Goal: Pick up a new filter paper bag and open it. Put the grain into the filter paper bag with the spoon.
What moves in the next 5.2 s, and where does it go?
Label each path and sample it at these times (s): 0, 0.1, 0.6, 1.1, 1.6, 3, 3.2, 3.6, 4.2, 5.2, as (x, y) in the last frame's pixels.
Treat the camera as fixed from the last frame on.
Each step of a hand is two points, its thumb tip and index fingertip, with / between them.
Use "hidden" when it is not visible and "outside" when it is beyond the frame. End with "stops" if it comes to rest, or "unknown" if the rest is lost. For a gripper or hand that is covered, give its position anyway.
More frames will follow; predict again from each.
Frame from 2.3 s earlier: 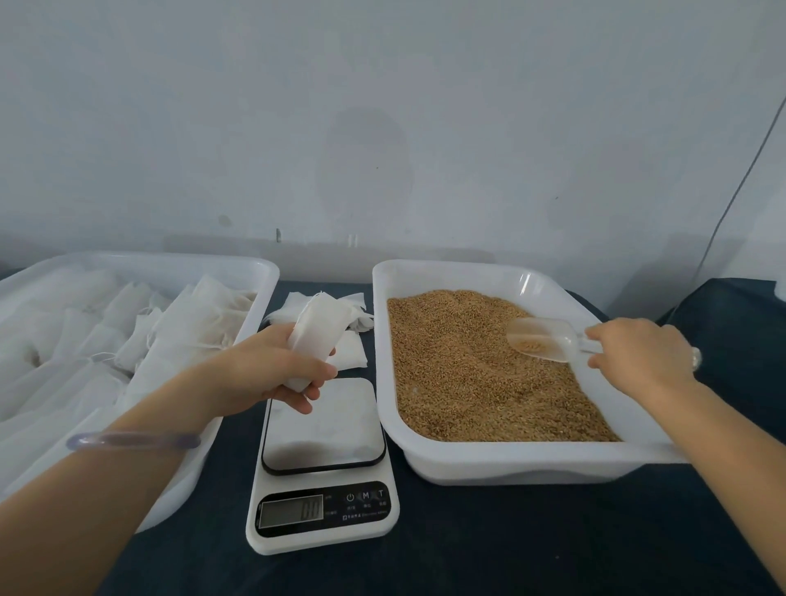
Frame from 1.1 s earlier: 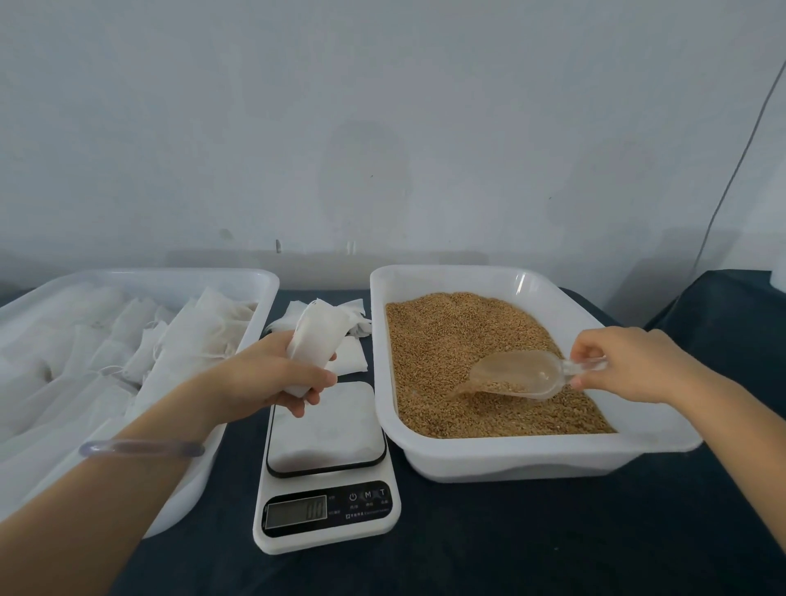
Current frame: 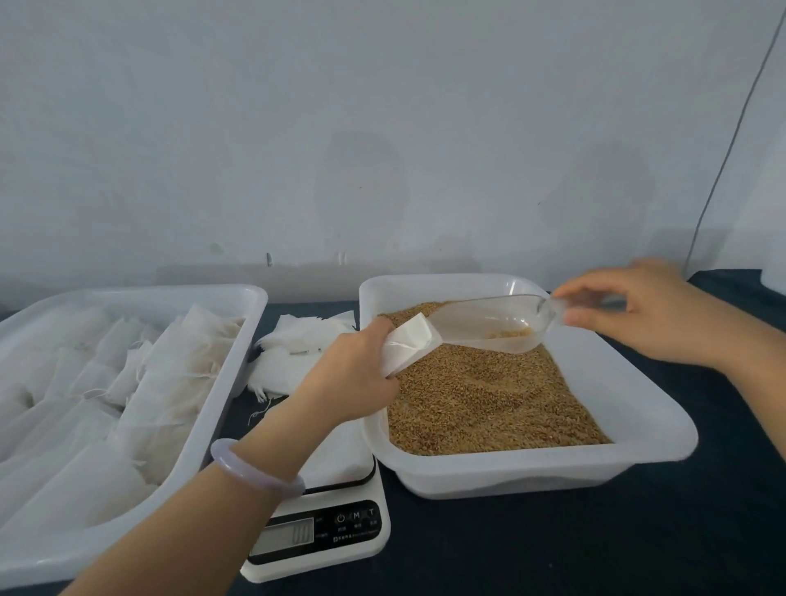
clear plastic scoop: (516, 321) (508, 301) (487, 267) (488, 390) (507, 320) (479, 412) stops
white filter paper bag: (404, 347) (411, 344) (415, 343) (395, 339) (397, 341) (325, 351) (298, 360) (294, 401) (304, 418) (306, 412)
left hand: (391, 373)/(392, 346) (398, 374)/(396, 348) (411, 370)/(402, 340) (401, 369)/(387, 341) (394, 370)/(386, 345) (362, 392)/(357, 363) (335, 410)/(340, 387) (290, 401)/(262, 408) (296, 413)/(279, 417) (305, 400)/(311, 376)
right hand: (560, 309)/(541, 292) (553, 285)/(538, 264) (527, 235)/(505, 209) (500, 381)/(495, 367) (542, 318)/(532, 300) (420, 384)/(412, 344) (298, 361)/(295, 341) (296, 401)/(339, 391) (325, 404)/(337, 407) (327, 406)/(306, 368)

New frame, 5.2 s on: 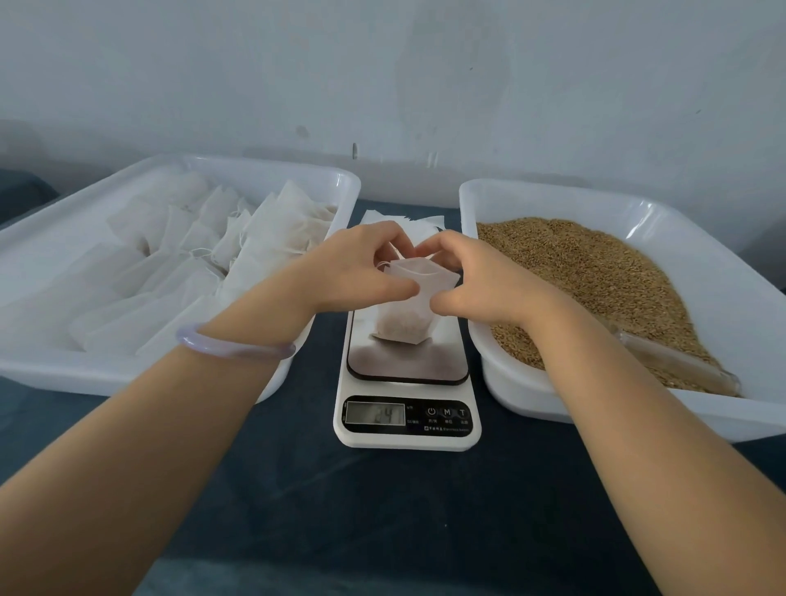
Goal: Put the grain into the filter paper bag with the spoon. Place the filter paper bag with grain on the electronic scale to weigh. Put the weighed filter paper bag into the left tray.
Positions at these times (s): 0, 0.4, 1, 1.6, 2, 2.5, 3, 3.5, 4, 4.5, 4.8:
white filter paper bag: (410, 301) (409, 302) (414, 284) (315, 178) (262, 285) (226, 323) (205, 319) stops
left hand: (414, 288)/(419, 264) (415, 283)/(418, 263) (432, 308)/(415, 267) (331, 198)/(323, 204) (268, 275)/(267, 270) (232, 297)/(237, 288) (243, 231)/(258, 218) (373, 267)/(386, 278) (374, 259)/(393, 264) (371, 259)/(392, 260) (366, 255)/(391, 253)
right hand: (429, 301)/(410, 257) (430, 300)/(409, 258) (426, 280)/(413, 267) (408, 251)/(412, 220) (410, 263)/(404, 245) (411, 264)/(403, 249) (414, 265)/(403, 250) (402, 271)/(413, 265) (406, 266)/(407, 264) (418, 274)/(413, 272) (420, 259)/(413, 261)

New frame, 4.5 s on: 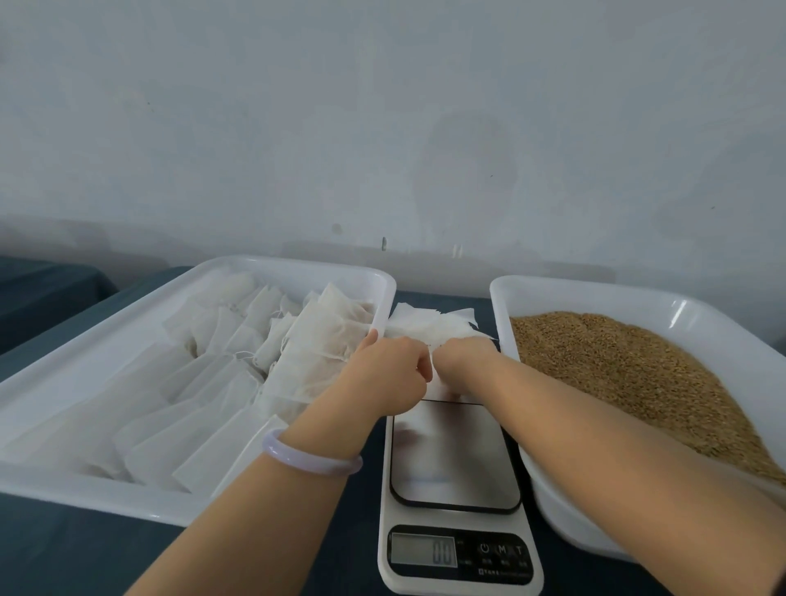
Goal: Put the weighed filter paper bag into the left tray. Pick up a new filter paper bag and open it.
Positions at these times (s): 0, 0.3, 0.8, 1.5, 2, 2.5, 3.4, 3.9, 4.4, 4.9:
clear plastic scoop: (737, 474) (737, 474) (737, 474) (737, 474) (737, 474) (737, 474) (737, 474) (737, 474) (737, 474) (653, 450)
white filter paper bag: (442, 388) (442, 384) (474, 343) (449, 375) (448, 395) (450, 393) (454, 406) (448, 389) (454, 393) (448, 377)
left hand: (412, 366)/(432, 366) (407, 363)/(431, 359) (483, 304)/(504, 336) (463, 354)/(456, 360) (473, 387)/(460, 371) (473, 415)/(475, 390) (506, 424)/(511, 397) (470, 429)/(478, 394) (477, 428)/(488, 409) (474, 397)/(485, 369)
right hand: (454, 373)/(448, 369) (456, 359)/(448, 359) (468, 336)/(460, 353) (474, 348)/(482, 308) (481, 344)/(495, 385) (474, 378)/(457, 363) (479, 354)/(475, 372) (475, 371)/(488, 390) (534, 368)/(516, 366) (714, 480)/(714, 462)

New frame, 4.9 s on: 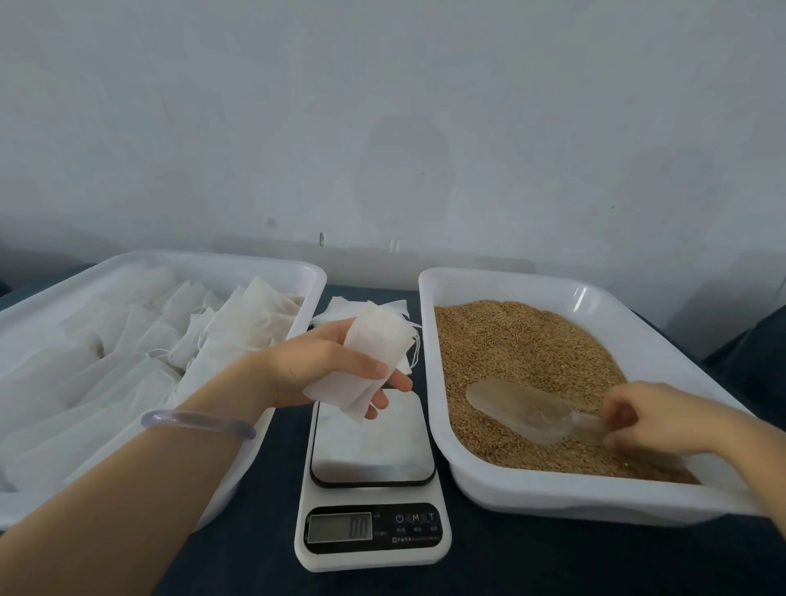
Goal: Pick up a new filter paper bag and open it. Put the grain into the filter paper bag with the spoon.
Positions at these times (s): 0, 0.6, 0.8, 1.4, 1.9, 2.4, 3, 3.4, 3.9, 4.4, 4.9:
clear plastic scoop: (550, 417) (497, 356) (499, 367) (562, 379) (638, 319) (631, 291) (611, 276) (607, 343) (590, 388) (595, 372) (598, 314)
white filter paper bag: (364, 360) (358, 352) (359, 352) (439, 332) (495, 343) (501, 346) (496, 343) (477, 331) (479, 333) (483, 335) (484, 340)
left hand: (386, 377)/(401, 352) (385, 394)/(399, 352) (384, 390)/(398, 353) (472, 384)/(463, 336) (527, 386)/(497, 335) (532, 381)/(501, 341) (501, 374)/(496, 342) (495, 360)/(485, 333) (493, 360)/(487, 335) (494, 364)/(488, 339) (490, 365)/(481, 339)
right hand: (599, 438)/(599, 423) (519, 385)/(514, 369) (529, 388)/(522, 378) (620, 385)/(600, 370) (722, 304)/(692, 283) (709, 245)/(667, 230) (696, 229)/(655, 211) (662, 331)/(653, 314) (631, 371)/(622, 361) (652, 366)/(637, 355) (676, 297)/(656, 282)

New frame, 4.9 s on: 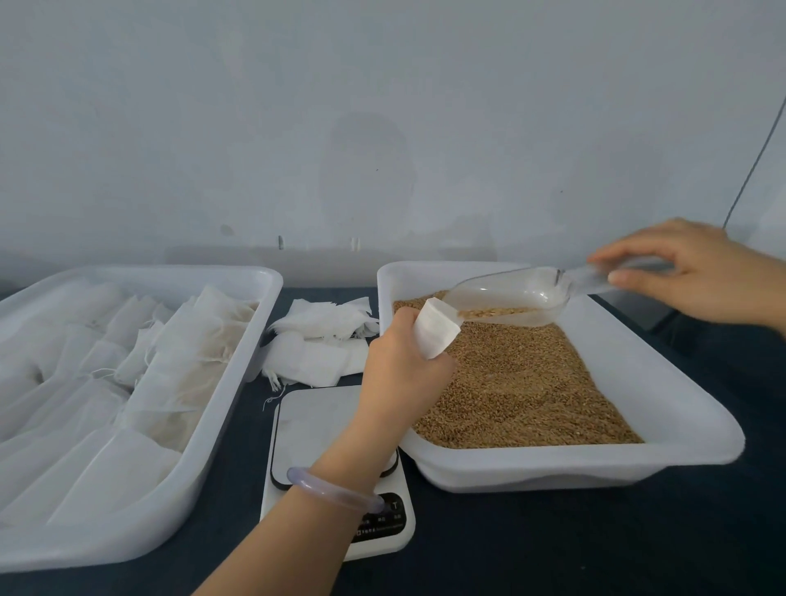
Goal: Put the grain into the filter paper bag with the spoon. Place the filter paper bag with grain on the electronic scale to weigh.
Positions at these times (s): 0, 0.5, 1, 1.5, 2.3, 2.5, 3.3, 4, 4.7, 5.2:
clear plastic scoop: (534, 294) (521, 258) (529, 314) (527, 353) (520, 271) (515, 261) (500, 375) (512, 380) stops
white filter paper bag: (435, 329) (435, 332) (427, 329) (427, 328) (433, 333) (434, 334) (392, 336) (323, 369) (332, 406) (331, 408)
left hand: (442, 353)/(432, 328) (446, 355)/(434, 329) (439, 356)/(427, 340) (439, 356)/(428, 337) (443, 356)/(431, 334) (444, 357)/(431, 333) (393, 285)/(436, 300) (320, 383)/(310, 381) (320, 400)/(311, 413) (319, 411)/(317, 415)
right hand: (604, 272)/(586, 260) (597, 211)/(565, 195) (583, 280)/(569, 266) (571, 332)/(561, 321) (581, 225)/(567, 208) (590, 221)/(567, 201) (522, 372)/(524, 361) (313, 370)/(351, 372) (338, 405)/(353, 405) (334, 412)/(355, 409)

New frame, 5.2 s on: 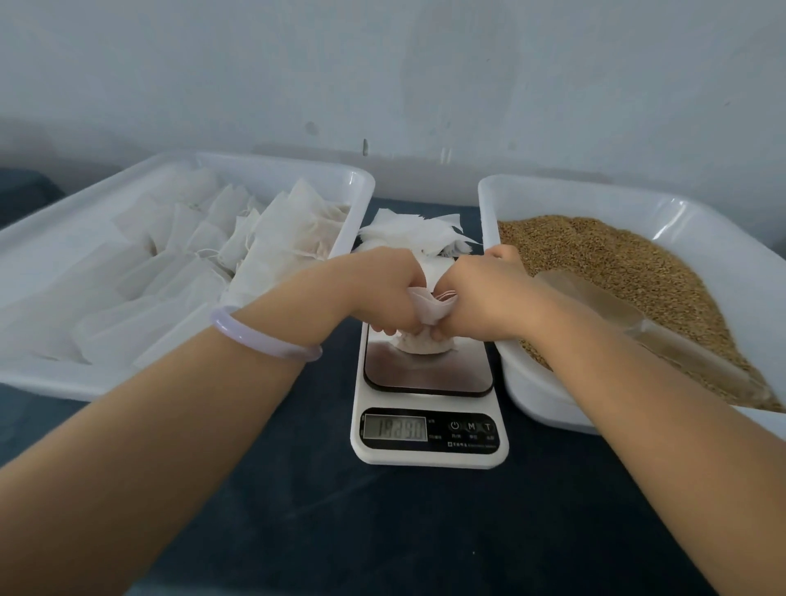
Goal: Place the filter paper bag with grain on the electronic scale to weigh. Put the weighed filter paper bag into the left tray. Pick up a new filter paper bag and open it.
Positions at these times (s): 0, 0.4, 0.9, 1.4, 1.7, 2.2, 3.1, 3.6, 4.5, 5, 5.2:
clear plastic scoop: (632, 323) (632, 323) (632, 323) (632, 323) (632, 323) (632, 323) (623, 313) (611, 319) (709, 225) outside outside
white filter paper bag: (427, 320) (431, 313) (431, 311) (431, 311) (435, 297) (435, 258) (430, 261) (427, 262) (567, 256) (574, 249) (572, 245)
left hand: (414, 320)/(413, 324) (429, 323)/(426, 292) (428, 318)/(427, 292) (427, 323)/(426, 298) (435, 281)/(418, 276) (444, 317)/(452, 286) (435, 323)/(428, 304) (435, 322)/(428, 300) (549, 277)/(548, 252) (557, 264)/(562, 216) (554, 265)/(557, 230)
right hand: (429, 324)/(454, 324) (419, 329)/(425, 296) (419, 323)/(423, 290) (420, 326)/(428, 296) (434, 280)/(439, 255) (448, 237)/(451, 217) (657, 349)/(665, 326) (657, 341)/(647, 324) (780, 244)/(758, 217) outside outside

